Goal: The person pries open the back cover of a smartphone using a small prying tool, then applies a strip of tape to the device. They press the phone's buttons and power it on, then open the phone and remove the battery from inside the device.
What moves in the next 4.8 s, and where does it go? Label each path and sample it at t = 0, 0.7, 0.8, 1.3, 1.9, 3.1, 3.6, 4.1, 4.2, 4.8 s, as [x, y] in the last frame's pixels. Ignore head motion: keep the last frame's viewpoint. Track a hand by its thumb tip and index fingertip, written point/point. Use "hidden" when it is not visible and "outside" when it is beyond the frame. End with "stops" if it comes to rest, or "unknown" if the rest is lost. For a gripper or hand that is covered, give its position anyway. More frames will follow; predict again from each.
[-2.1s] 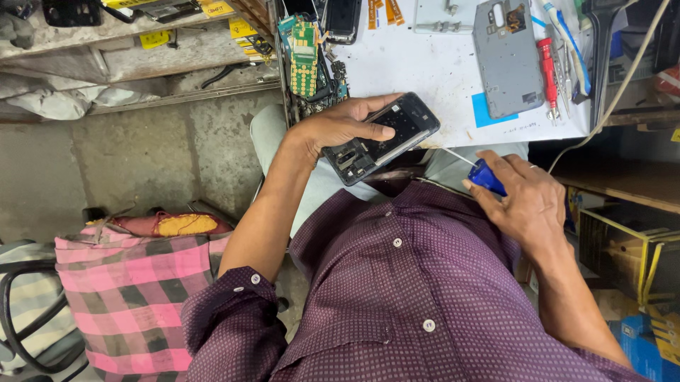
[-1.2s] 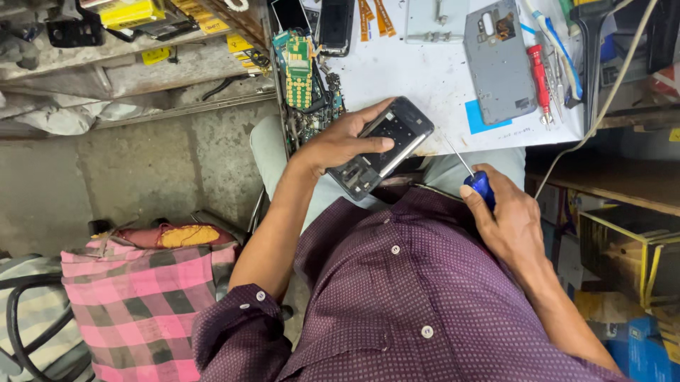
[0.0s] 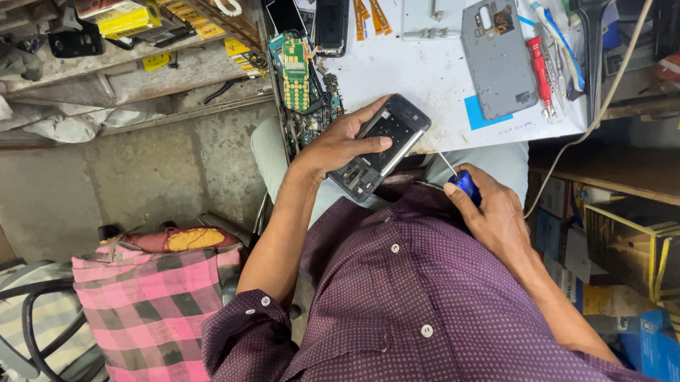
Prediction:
smartphone without back cover: [380, 147] [380, 147] [380, 146] [377, 144] [371, 152] [370, 163] [369, 165] [369, 168] stops
blue bottle with needle tip: [464, 187] [474, 185] [475, 185] [497, 187] [485, 188] [454, 187] [445, 185] [429, 180] [428, 179] [421, 177]
left hand: [391, 145]/[391, 100] [391, 146]/[388, 95] [392, 144]/[389, 93] [391, 139]/[391, 79] [386, 149]/[383, 89] [382, 164]/[380, 111] [380, 165]/[379, 114] [378, 169]/[375, 123] [378, 170]/[375, 123] [378, 175]/[376, 130]
right hand: [448, 186]/[459, 168] [453, 187]/[473, 164] [455, 187]/[476, 161] [476, 188]/[497, 161] [464, 189]/[488, 163] [433, 186]/[452, 168] [429, 185]/[444, 167] [414, 181]/[427, 168] [414, 180]/[427, 167] [406, 178]/[418, 170]

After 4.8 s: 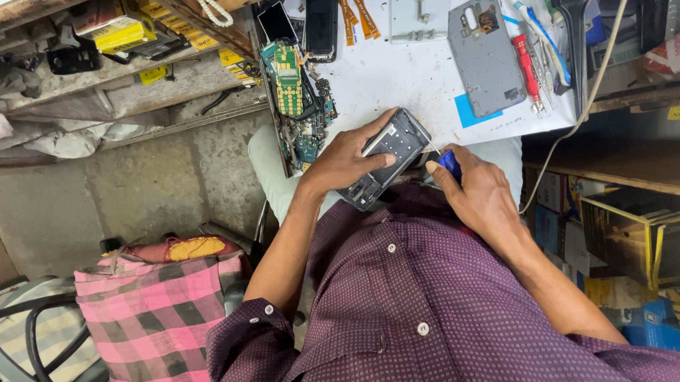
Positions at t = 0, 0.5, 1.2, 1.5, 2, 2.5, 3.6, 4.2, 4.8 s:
smartphone without back cover: [384, 159] [382, 160] [379, 151] stops
blue bottle with needle tip: [449, 164] [445, 174] [464, 179] [461, 183] [453, 200] [453, 205] [453, 218] [455, 222] [455, 216]
left hand: [394, 163]/[392, 108] [388, 163]/[386, 117] [386, 149]/[382, 99] [383, 145]/[381, 102] [384, 143]/[379, 100] stops
right hand: [431, 165]/[445, 156] [429, 174]/[443, 164] [445, 180]/[458, 169] [442, 186]/[454, 171] [435, 209]/[445, 182] [435, 217]/[443, 188] [436, 233]/[441, 193] [437, 237]/[441, 196] [438, 228]/[444, 191]

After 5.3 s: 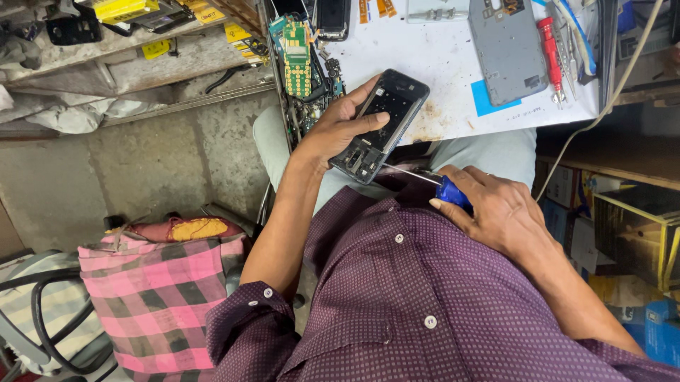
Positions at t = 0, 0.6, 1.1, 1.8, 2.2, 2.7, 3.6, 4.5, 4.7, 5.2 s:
smartphone without back cover: [379, 126] [382, 125] [373, 98] [369, 67] [371, 69] [431, 143] [358, 131] [360, 130] [359, 129] [388, 94]
blue bottle with needle tip: [453, 192] [447, 198] [477, 182] [462, 183] [454, 186] [509, 183] [594, 11] outside outside outside
left hand: [389, 120]/[385, 76] [390, 120]/[386, 75] [378, 89]/[363, 61] [366, 63]/[352, 55] [370, 67]/[356, 57] [423, 127]/[430, 100] [351, 119]/[348, 98] [355, 118]/[350, 100] [354, 118]/[349, 102] [389, 96]/[387, 84]
right hand: [437, 205]/[445, 168] [432, 214]/[435, 174] [458, 189]/[469, 156] [442, 190]/[457, 159] [436, 197]/[450, 162] [501, 157]/[503, 132] [567, 35]/outside outside outside [448, 53]/[446, 12]

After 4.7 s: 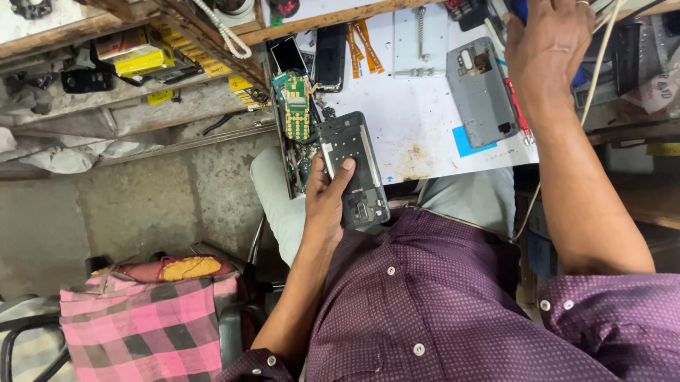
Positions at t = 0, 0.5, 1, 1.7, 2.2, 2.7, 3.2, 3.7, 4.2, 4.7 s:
smartphone without back cover: [354, 171] [378, 142] [411, 116] [407, 116] [397, 122] [393, 120] [386, 115] [384, 114] [387, 117] [380, 119]
blue bottle with needle tip: [518, 10] [529, 30] stops
left hand: [350, 162]/[345, 148] [379, 144]/[377, 134] [401, 133]/[393, 119] [367, 121]/[354, 92] [364, 111]/[365, 95] [392, 139]/[370, 81] [382, 129]/[389, 100] [384, 121]/[384, 103] [385, 137]/[380, 86] [393, 136]/[379, 88]
right hand: [517, 28]/[526, 0] [425, 110]/[422, 80] [431, 120]/[434, 114] [444, 119]/[440, 116] [424, 145]/[417, 134] [425, 144]/[407, 141] [405, 153]/[396, 133] [403, 149]/[394, 139] [415, 147]/[397, 134] [405, 156]/[395, 169]

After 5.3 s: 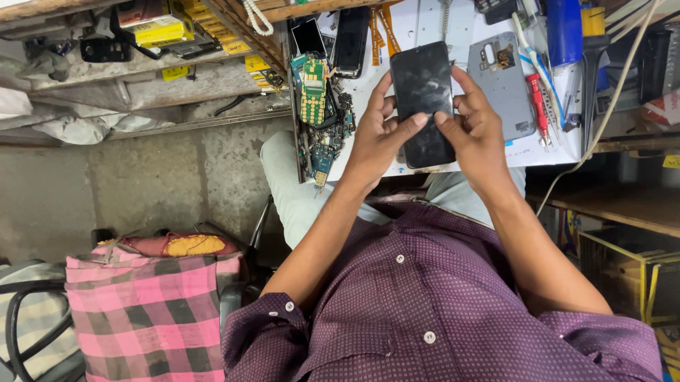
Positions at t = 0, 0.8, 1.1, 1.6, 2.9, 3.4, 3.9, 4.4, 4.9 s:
smartphone without back cover: [424, 105] [435, 113] [434, 116] [440, 124] [441, 100] [433, 100] [430, 94] stops
left hand: [421, 119]/[394, 72] [401, 100]/[399, 56] [403, 92]/[405, 55] [251, 8]/[230, 10] [411, 68]/[412, 56] [406, 69]/[404, 62] stops
right hand: [436, 116]/[452, 67] [447, 106]/[442, 74] [448, 111]/[435, 84] [451, 118]/[441, 93] [453, 91]/[432, 60] [445, 93]/[424, 58] [444, 89]/[426, 43] [443, 89]/[428, 43] [441, 88]/[432, 40]

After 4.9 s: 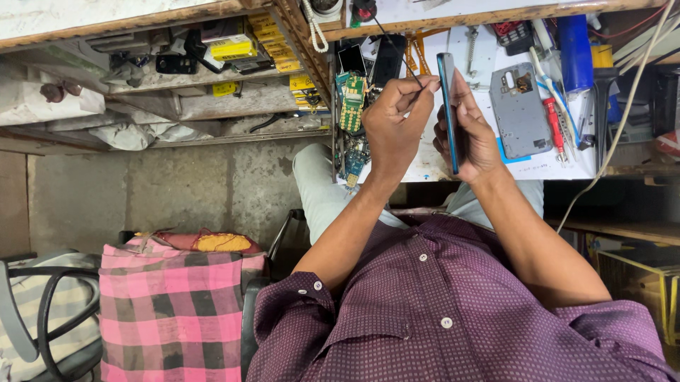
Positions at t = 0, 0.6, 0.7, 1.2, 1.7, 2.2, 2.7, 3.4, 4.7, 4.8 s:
smartphone without back cover: [449, 112] [447, 111] [445, 111] [464, 118] [444, 124] [445, 121] [439, 124] [437, 123] [442, 122] [444, 120]
thin black ejector pin: [399, 53] [383, 54] [381, 55] [343, 68] hidden hidden hidden hidden hidden hidden
left hand: [432, 88]/[429, 86] [415, 88]/[411, 90] [412, 87]/[407, 89] [355, 89]/[348, 87] [413, 106]/[414, 92] [409, 111]/[414, 99] [409, 105]/[410, 98] [407, 107]/[409, 100] [409, 103]/[414, 92] [405, 105]/[414, 93]
right hand: [460, 108]/[453, 69] [447, 110]/[466, 61] [443, 110]/[464, 61] [465, 114]/[483, 78] [444, 121]/[464, 84] [442, 121]/[463, 80] [437, 123]/[458, 80] [435, 124]/[454, 79] [441, 121]/[460, 78] [444, 120]/[460, 78]

